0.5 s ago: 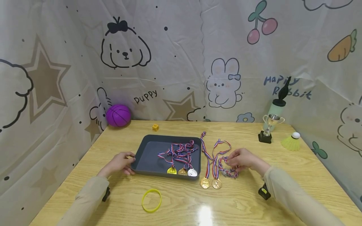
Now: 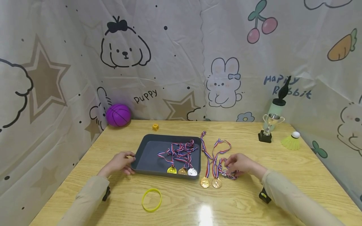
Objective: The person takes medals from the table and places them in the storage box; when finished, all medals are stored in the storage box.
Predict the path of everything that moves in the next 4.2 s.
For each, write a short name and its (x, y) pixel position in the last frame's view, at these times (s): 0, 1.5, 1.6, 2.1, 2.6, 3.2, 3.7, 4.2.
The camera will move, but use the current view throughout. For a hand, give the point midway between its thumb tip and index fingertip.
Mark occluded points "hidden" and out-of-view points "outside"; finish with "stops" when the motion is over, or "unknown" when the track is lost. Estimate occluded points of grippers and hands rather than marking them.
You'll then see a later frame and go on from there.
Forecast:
right hand: (224, 168) (229, 167) (229, 169) (224, 174) (223, 174) (226, 164) (231, 148) (240, 149)

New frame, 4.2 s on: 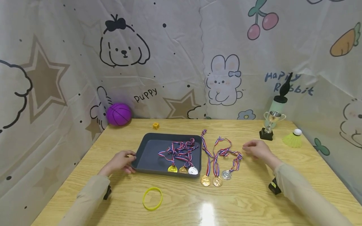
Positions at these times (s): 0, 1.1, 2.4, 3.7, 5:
silver medal with striped ribbon: (232, 166) (226, 168) (235, 164) (227, 122) (164, 142)
right hand: (240, 147) (229, 164) (234, 160) (224, 113) (164, 134)

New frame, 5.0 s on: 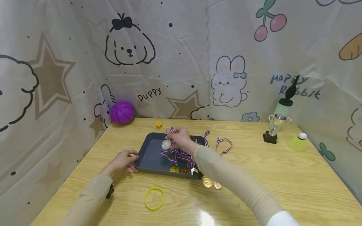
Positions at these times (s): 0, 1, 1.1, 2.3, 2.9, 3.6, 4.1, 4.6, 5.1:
silver medal with striped ribbon: (167, 142) (164, 163) (163, 163) (165, 162) stops
bronze medal with striped ribbon: (218, 183) (218, 183) (218, 183) (218, 183) (218, 183) (218, 183) (218, 183) (226, 172) (226, 172)
right hand: (168, 134) (163, 156) (163, 156) (167, 156) (168, 156) (203, 146) (219, 163) (218, 168) (218, 170)

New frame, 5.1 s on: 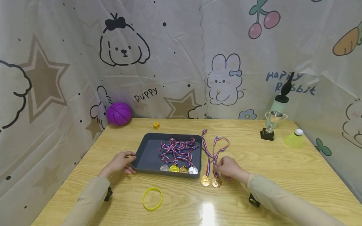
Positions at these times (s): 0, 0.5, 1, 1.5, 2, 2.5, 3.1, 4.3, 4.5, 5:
bronze medal with striped ribbon: (216, 171) (217, 171) (218, 170) (223, 167) (223, 156) (213, 140) (190, 126) (154, 131) (152, 135) (152, 158)
right hand: (215, 168) (217, 169) (217, 167) (221, 161) (222, 151) (212, 132) (189, 117) (156, 123) (155, 127) (154, 151)

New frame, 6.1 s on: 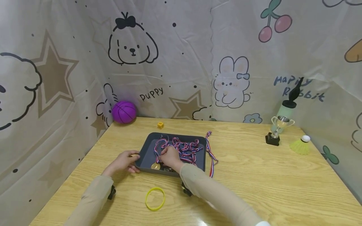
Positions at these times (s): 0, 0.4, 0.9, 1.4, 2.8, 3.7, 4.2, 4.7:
right hand: (161, 156) (162, 157) (166, 155) (200, 145) (212, 166) stops

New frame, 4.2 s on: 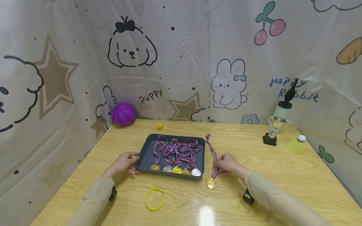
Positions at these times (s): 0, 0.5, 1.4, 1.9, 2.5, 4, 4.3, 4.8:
gold medal with striped ribbon: (215, 171) (215, 172) (218, 168) (218, 167) (218, 159) (180, 135) (166, 137) (153, 137)
right hand: (213, 164) (212, 164) (215, 157) (215, 155) (214, 146) (178, 118) (165, 121) (153, 122)

